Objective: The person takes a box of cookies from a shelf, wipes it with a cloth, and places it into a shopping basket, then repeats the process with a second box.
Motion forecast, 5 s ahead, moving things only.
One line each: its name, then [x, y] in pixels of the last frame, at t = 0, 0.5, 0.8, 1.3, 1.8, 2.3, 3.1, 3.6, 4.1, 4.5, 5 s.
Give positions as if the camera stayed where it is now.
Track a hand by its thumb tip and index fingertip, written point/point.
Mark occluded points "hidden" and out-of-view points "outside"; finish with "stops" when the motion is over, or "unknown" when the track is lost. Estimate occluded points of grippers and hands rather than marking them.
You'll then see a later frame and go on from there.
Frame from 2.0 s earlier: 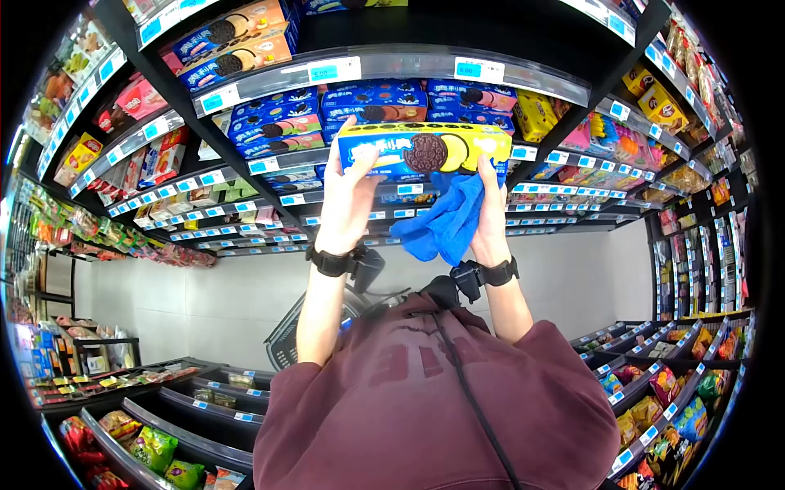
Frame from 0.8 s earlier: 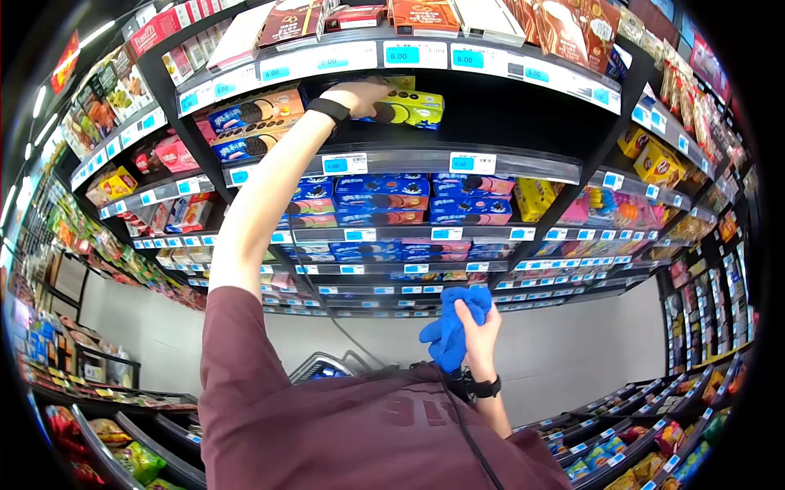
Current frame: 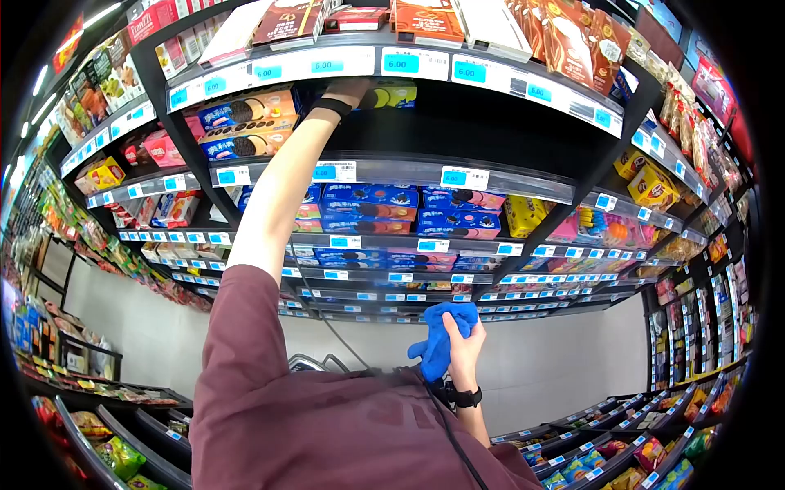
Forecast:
blue cleaning cloth: [441, 340] [437, 336] [443, 334] [441, 334] [399, 355] [396, 376] [410, 378] [397, 383] [380, 354] [409, 325] [490, 316]
blue and yellow Oreo box: hidden hidden hidden hidden hidden hidden [299, 391] [280, 399] [278, 357] [394, 329] [476, 336]
left hand: [361, 96]/[375, 72] [360, 92]/[366, 70] [359, 90]/[361, 69] [382, 236]/[401, 196] [353, 396]/[349, 394] [338, 414]/[333, 412] [303, 391]/[293, 389] [285, 400]/[275, 400] [244, 354]/[257, 336] [366, 301]/[381, 295] [472, 306]/[453, 286]

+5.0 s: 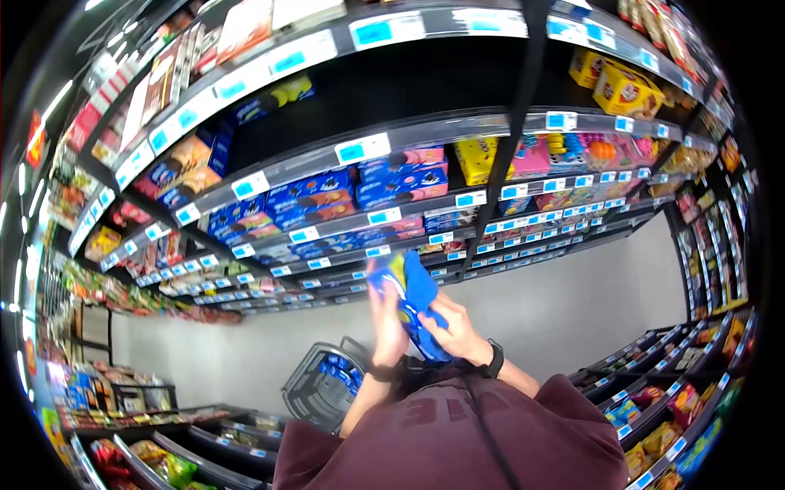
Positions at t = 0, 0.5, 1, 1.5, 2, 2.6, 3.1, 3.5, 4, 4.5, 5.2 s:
blue cleaning cloth: [418, 284] [464, 242] [463, 312] [456, 304] [458, 322] [485, 266] [445, 333] [451, 323] [466, 268] [442, 329] [457, 335]
blue and yellow Oreo box: [405, 309] [452, 311] [444, 276] [429, 286] [428, 268] [458, 294] [407, 263] [414, 274] [442, 301] [382, 280] [405, 291]
left hand: [387, 280]/[376, 260] [435, 275]/[422, 248] [457, 266]/[427, 237] [423, 269]/[406, 248] [426, 261]/[411, 241] [466, 313]/[446, 274] [409, 278]/[393, 255] [422, 290]/[390, 254] [449, 307]/[430, 279] [383, 280]/[372, 259] [427, 303]/[409, 268]
right hand: [423, 317]/[420, 302] [457, 279]/[456, 269] [463, 290]/[461, 276] [450, 284]/[442, 277] [456, 299]/[450, 289] [479, 266]/[472, 260] [450, 301]/[442, 297] [453, 323]/[448, 312] [460, 281]/[459, 271] [444, 319]/[439, 307] [453, 301]/[445, 300]

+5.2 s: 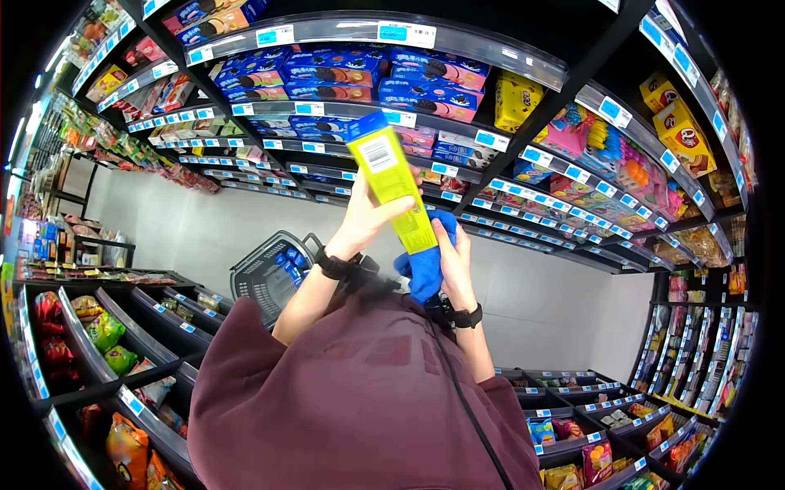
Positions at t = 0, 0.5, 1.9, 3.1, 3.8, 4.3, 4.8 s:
blue cleaning cloth: [426, 260] [421, 267] [405, 256] [427, 230] [424, 226] [457, 240] [468, 289]
blue and yellow Oreo box: [391, 181] [410, 215] [390, 193] outside stops
left hand: [411, 202]/[405, 161] [412, 232]/[435, 190] [373, 205]/[404, 167] outside outside outside [341, 321]/[338, 319]
right hand: [436, 222]/[427, 218] [423, 238]/[434, 218] [409, 220]/[424, 205] [430, 208]/[433, 204] [429, 202]/[429, 198] [471, 214]/[469, 212] [472, 265]/[471, 265]

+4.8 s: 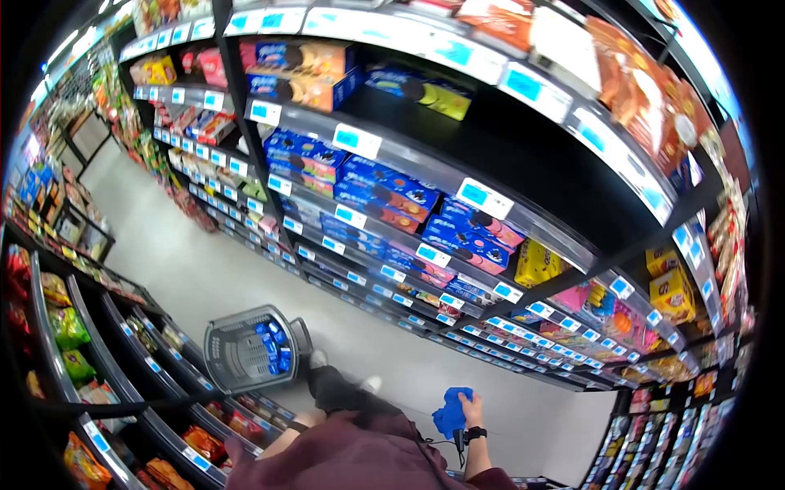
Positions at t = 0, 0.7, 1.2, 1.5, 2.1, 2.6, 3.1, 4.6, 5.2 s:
blue cleaning cloth: [451, 413] [406, 397] [387, 392] [387, 391] [381, 401] [377, 404] [431, 364] [277, 351] [250, 312]
blue and yellow Oreo box: hidden [272, 368] [272, 368] [272, 366] [260, 362] [236, 319] [335, 340] [266, 326] [246, 341]
left hand: [326, 421]/[321, 418] [296, 394]/[296, 390] [266, 372]/[259, 371] [274, 371]/[267, 368] [265, 365]/[255, 363] [226, 326]/[218, 320] [296, 302]/[325, 301] [247, 299]/[257, 287] [235, 324]/[250, 306]
right hand: [459, 393]/[458, 393] [410, 394]/[413, 392] [389, 388]/[395, 388] [386, 386]/[393, 388] [381, 394]/[390, 397] [380, 397]/[385, 398] [466, 358]/[460, 347] [251, 357]/[274, 333] [243, 313]/[251, 296]

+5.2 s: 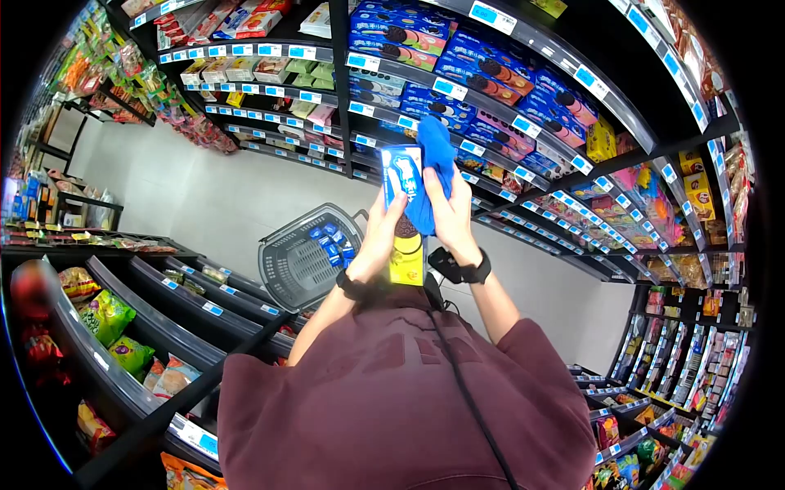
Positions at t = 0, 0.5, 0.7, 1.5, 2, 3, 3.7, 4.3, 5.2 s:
blue cleaning cloth: [432, 171] [393, 256] [399, 243] [410, 181] [402, 226] [410, 168] [403, 220] [408, 209] [397, 210]
blue and yellow Oreo box: [405, 214] [353, 176] [371, 172] [413, 214] [362, 181] [381, 184] [377, 184] [378, 179] [329, 168]
left hand: [403, 193]/[402, 174] [327, 155]/[359, 153] [360, 163]/[360, 149] [405, 200]/[413, 188] [345, 173]/[360, 164] [374, 177]/[377, 158] [386, 186]/[379, 164] [395, 206]/[373, 176] [316, 170]/[317, 141]
right hand: [425, 173]/[427, 155] [389, 231]/[383, 224] [390, 232]/[390, 219] [426, 197]/[423, 180] [416, 206]/[404, 204] [405, 165]/[402, 165] [410, 212]/[404, 202] [420, 199]/[407, 194] [423, 189]/[402, 191]

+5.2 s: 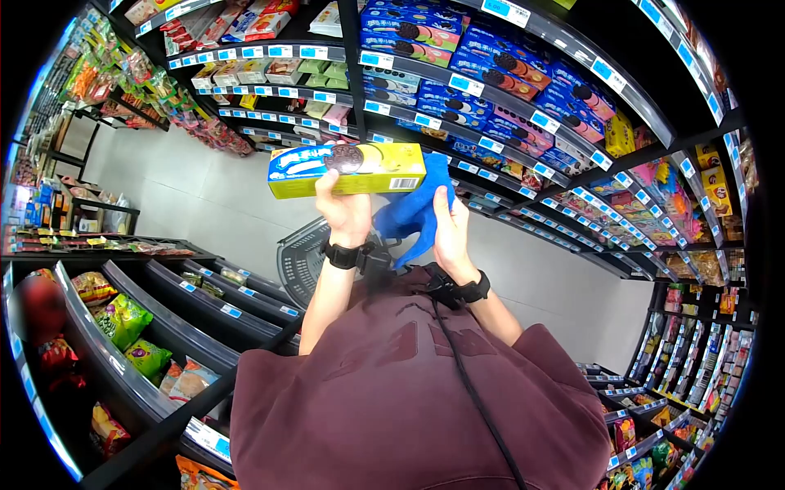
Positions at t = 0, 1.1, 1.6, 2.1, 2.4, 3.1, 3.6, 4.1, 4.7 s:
blue cleaning cloth: [417, 211] [504, 195] [549, 214] [581, 227] [587, 224] [584, 224] [580, 230] [541, 222] [509, 264]
blue and yellow Oreo box: [346, 169] [447, 206] [521, 181] [617, 25] outside outside outside stops
left hand: [332, 171]/[332, 142] [405, 218]/[403, 172] [506, 194]/[525, 163] [598, 19]/[615, 2] outside outside [582, 46]/[591, 45] [425, 271]/[419, 258] [371, 266]/[369, 264]
right hand: [443, 189]/[422, 191] [497, 206]/[501, 192] [561, 202]/[571, 197] [605, 205]/[596, 204] [609, 210]/[600, 208] [611, 205]/[600, 206] [611, 208]/[600, 207] [575, 196]/[566, 198] [517, 244]/[518, 244]

